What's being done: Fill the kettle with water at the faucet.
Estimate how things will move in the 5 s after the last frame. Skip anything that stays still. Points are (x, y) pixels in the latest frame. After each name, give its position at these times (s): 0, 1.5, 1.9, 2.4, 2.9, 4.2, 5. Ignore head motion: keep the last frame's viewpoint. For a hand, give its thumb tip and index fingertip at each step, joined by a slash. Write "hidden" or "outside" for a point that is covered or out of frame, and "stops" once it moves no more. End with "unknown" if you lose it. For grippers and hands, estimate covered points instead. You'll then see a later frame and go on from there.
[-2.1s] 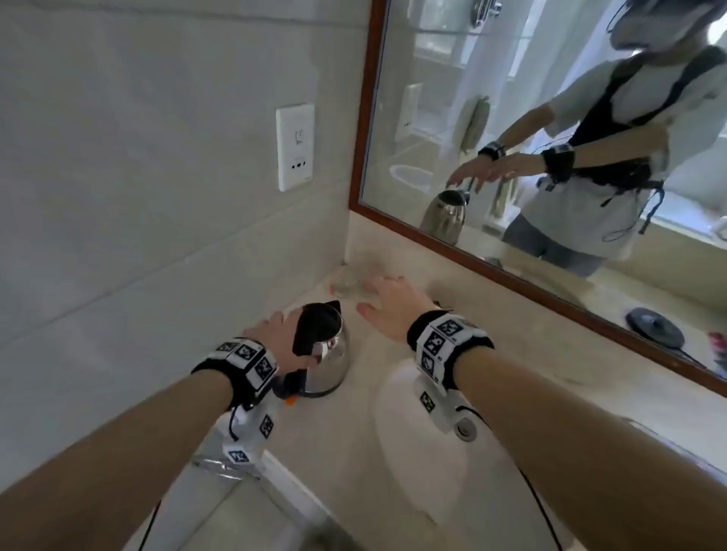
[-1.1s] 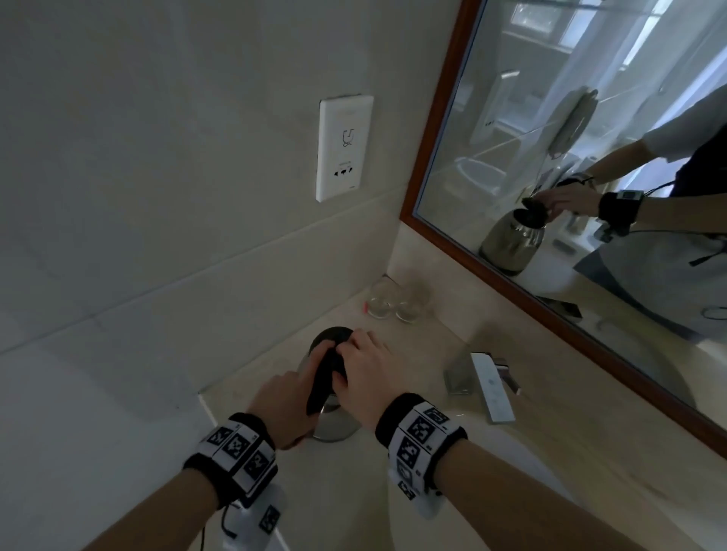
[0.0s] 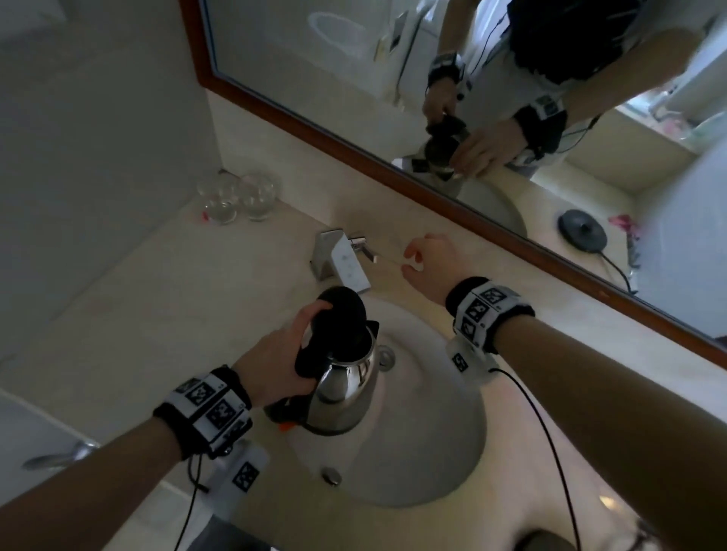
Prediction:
steel electric kettle with black lid and handle: (338, 369) (350, 313) (351, 313) (350, 309) stops
left hand: (320, 377)/(330, 300) (330, 333)/(326, 267) (331, 330)/(327, 266) (332, 328)/(328, 262) stops
right hand: (402, 265)/(407, 258) (374, 254)/(380, 261) stops

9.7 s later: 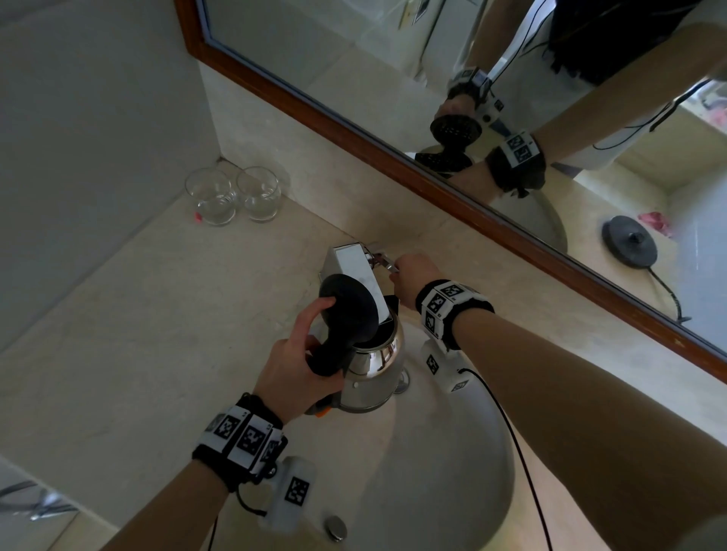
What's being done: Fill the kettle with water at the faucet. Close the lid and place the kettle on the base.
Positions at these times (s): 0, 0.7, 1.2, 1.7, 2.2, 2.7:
steel electric kettle with black lid and handle: (360, 352) (360, 356) (368, 392) (379, 421) (396, 399) (446, 398)
left hand: (348, 370)/(336, 299) (347, 372)/(339, 305) (364, 413)/(355, 329) (376, 423)/(371, 350) (391, 410)/(386, 364) (421, 430)/(428, 372)
right hand: (393, 275)/(400, 278) (392, 287)/(394, 279) (407, 310)/(414, 325) (375, 371)/(390, 364) (412, 336)/(419, 339) (363, 471)/(364, 439)

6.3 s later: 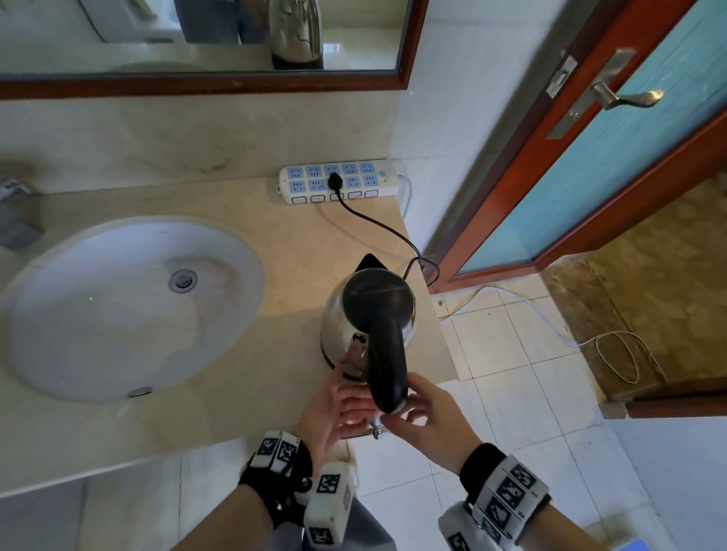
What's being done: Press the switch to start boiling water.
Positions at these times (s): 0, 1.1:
left hand: (348, 364)/(375, 392) (324, 414)/(318, 410)
right hand: (384, 416)/(382, 389) (391, 447)/(371, 398)

